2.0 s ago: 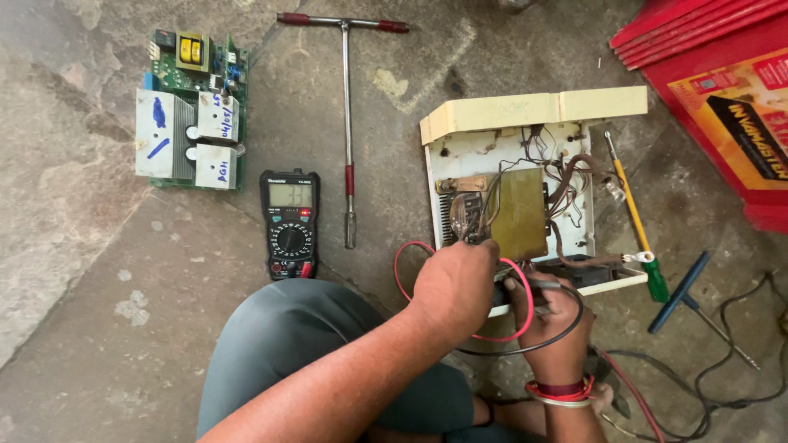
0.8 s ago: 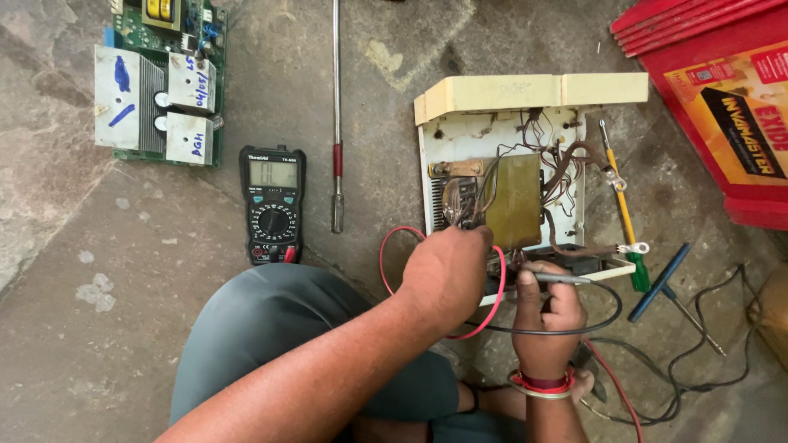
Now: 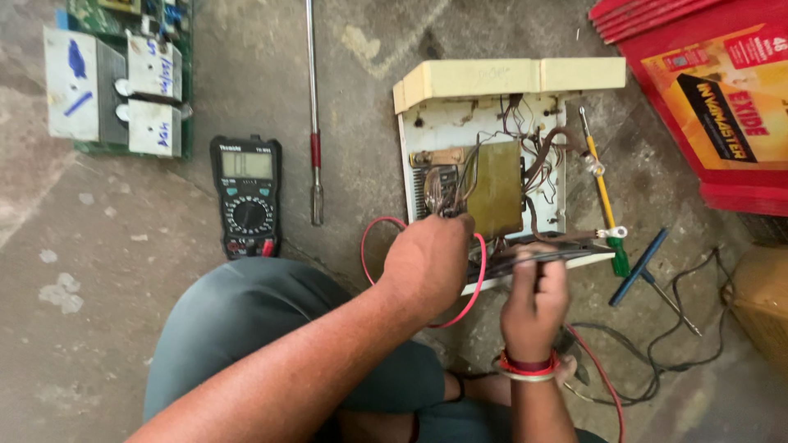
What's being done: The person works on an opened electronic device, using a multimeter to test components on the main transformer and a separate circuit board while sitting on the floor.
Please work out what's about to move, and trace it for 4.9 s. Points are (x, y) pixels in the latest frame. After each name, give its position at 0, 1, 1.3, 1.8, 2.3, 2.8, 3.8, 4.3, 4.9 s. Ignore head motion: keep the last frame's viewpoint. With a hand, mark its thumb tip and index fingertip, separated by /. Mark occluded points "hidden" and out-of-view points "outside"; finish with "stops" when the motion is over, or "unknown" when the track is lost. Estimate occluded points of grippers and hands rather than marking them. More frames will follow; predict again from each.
black and grey multimeter probe with lead: (537, 256) (537, 308) (560, 291) (563, 290) (558, 289) (542, 298) (550, 295) (556, 271) (543, 265)
right hand: (522, 255)/(516, 253) (512, 294)/(514, 287) (536, 279)/(532, 274) (541, 279)/(536, 275) (535, 278)/(531, 275) (520, 285)/(514, 284) (526, 282)/(522, 281) (539, 262)/(541, 247) (529, 254)/(529, 241)

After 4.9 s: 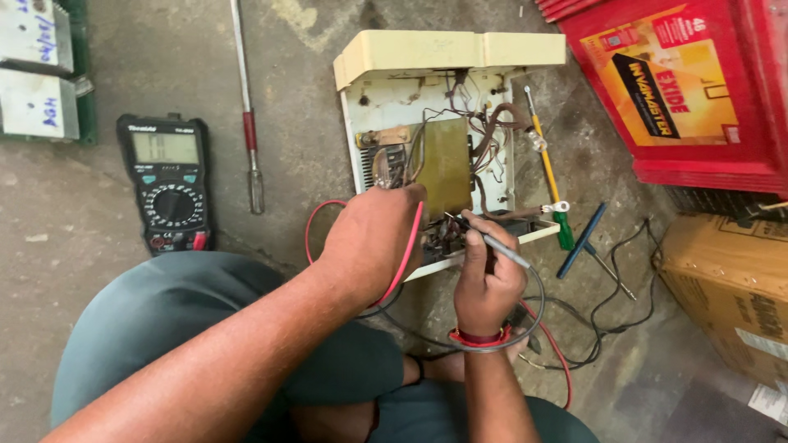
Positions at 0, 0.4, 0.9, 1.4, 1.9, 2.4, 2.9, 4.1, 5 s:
red multimeter probe with lead: (421, 207) (417, 208) (417, 208) (421, 208) (422, 209) (411, 204) (361, 115) (355, 106) (364, 112)
black and grey multimeter probe with lead: (492, 242) (504, 239) (592, 258) (579, 245) (598, 209) (540, 213) (497, 229) (469, 236) (468, 235)
left hand: (403, 235)/(409, 216) (402, 238)/(406, 219) (404, 238)/(406, 219) (400, 235)/(407, 218) (401, 236)/(411, 216) (402, 225)/(403, 213) (382, 139)/(379, 124) (367, 133)/(369, 121) (378, 137)/(374, 120)
right hand: (478, 233)/(479, 219) (490, 229)/(495, 214) (578, 243)/(591, 232) (567, 237)/(577, 220) (586, 200)/(600, 181) (531, 208)/(536, 190) (472, 216)/(471, 212) (443, 234)/(445, 229) (440, 232)/(443, 226)

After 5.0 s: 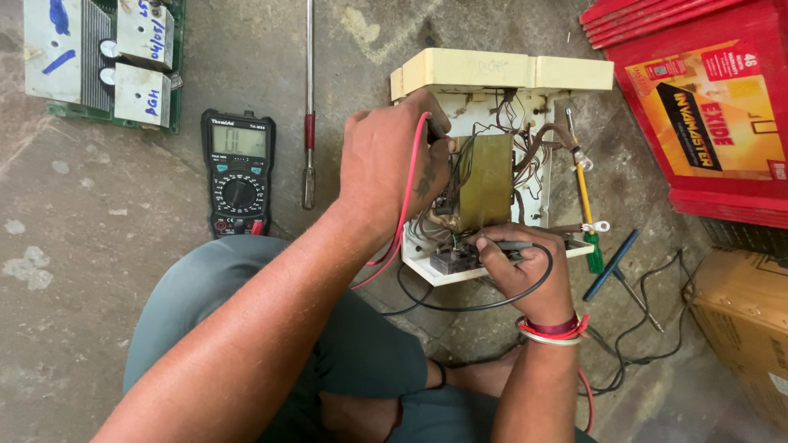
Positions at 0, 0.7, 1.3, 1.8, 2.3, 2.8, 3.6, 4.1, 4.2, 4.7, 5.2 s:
red multimeter probe with lead: (427, 121) (433, 125) (419, 117) (411, 121) (407, 118) (412, 110) (415, 103) (422, 115) (427, 124) (422, 127) (428, 134)
left hand: (437, 145)/(435, 129) (445, 146)/(444, 131) (410, 143)/(419, 129) (398, 151)/(408, 135) (397, 151)/(405, 135) (396, 127)/(407, 116) (392, 111)/(401, 114) (400, 147)/(406, 142) (401, 151)/(404, 146) (399, 147)/(401, 147) (416, 157)/(405, 150)

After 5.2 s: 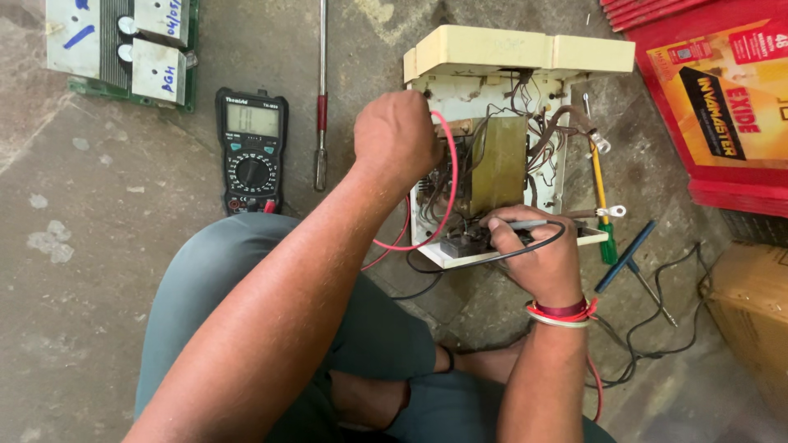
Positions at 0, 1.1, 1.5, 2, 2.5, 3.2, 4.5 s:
cream inverter case with transformer: (497, 151) (497, 151) (497, 151) (501, 137) (493, 114) stops
red multimeter probe with lead: (436, 117) (433, 80) (445, 93) (459, 73) (483, 256) hidden hidden
black and grey multimeter probe with lead: (520, 224) (519, 222) (517, 219) (553, 287) (591, 359) (573, 297) (523, 298)
left hand: (424, 140)/(413, 134) (428, 121)/(422, 112) (435, 120)/(429, 113) (453, 105)/(463, 88) (519, 250)/(592, 233) (524, 285)/(530, 252) (497, 241)/(483, 231)
right hand: (496, 222)/(493, 220) (491, 221)/(489, 220) (488, 219)/(485, 219) (520, 276)/(520, 257) (573, 350)/(596, 313) (581, 310)/(574, 291) (518, 265)/(515, 237)

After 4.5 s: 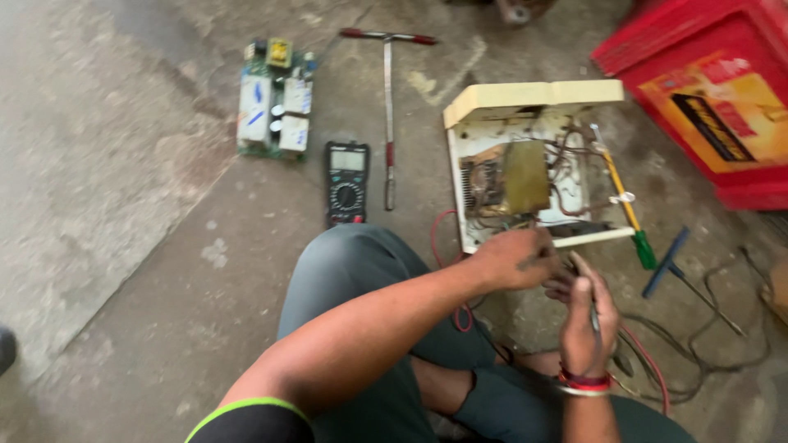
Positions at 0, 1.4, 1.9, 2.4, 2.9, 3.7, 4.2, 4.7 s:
cream inverter case with transformer: (529, 169) (563, 178) (615, 223) stops
green circuit board with heat sinks: (276, 101) (276, 101) (276, 101) (276, 101) (276, 101) (270, 104) (547, 319) (527, 311)
red multimeter probe with lead: hidden (479, 254) (442, 262) (457, 269) (635, 434) outside outside outside
black and grey multimeter probe with lead: (591, 310) hidden hidden outside outside outside outside outside
left hand: (557, 263)/(544, 259) (505, 260)/(477, 269) (455, 267)/(432, 256) (474, 295)/(451, 293) (537, 327)/(543, 292) (283, 125)/(207, 102) (547, 310)/(528, 285) (526, 303)/(509, 303)
right hand: (579, 279)/(573, 260) (533, 265)/(562, 246) (632, 299)/(652, 288) outside outside/(630, 428) outside outside outside

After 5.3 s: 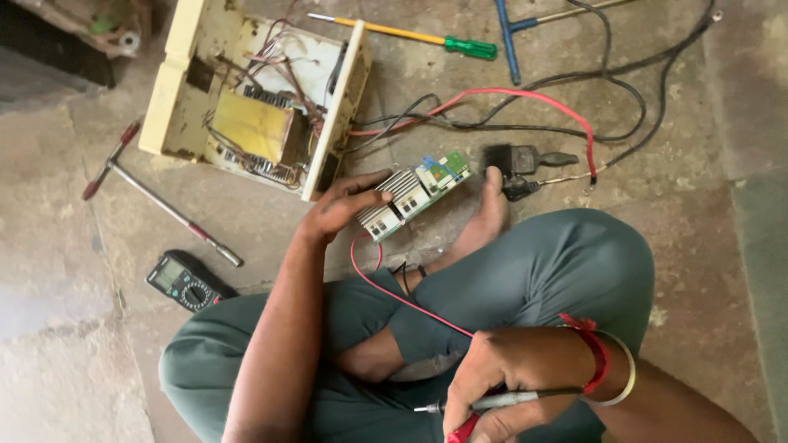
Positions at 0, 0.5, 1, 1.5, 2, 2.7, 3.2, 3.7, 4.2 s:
green circuit board with heat sinks: (412, 194) (395, 184) (338, 229) (332, 230) (337, 204) stops
red multimeter probe with lead: (462, 431) (447, 418) (447, 409) outside (369, 404) (264, 396) (255, 212) (280, 224) (280, 226)
black and grey multimeter probe with lead: (490, 401) (477, 389) (479, 387) (444, 432) (423, 411) (350, 413) (379, 168) (356, 228) (346, 222)
left hand: (384, 197)/(388, 177) (386, 221)/(365, 167) (325, 258)/(301, 208) (312, 262)/(274, 224) outside (263, 375)/(252, 366) (268, 218)/(267, 201) (288, 230)/(286, 214) (286, 230)/(285, 217)
right hand: outside (464, 431)/(449, 426) (461, 424)/(448, 419) outside (393, 407)/(376, 379) (331, 412)/(299, 357) (350, 171)/(343, 140) (348, 236)/(341, 220) (342, 229)/(338, 212)

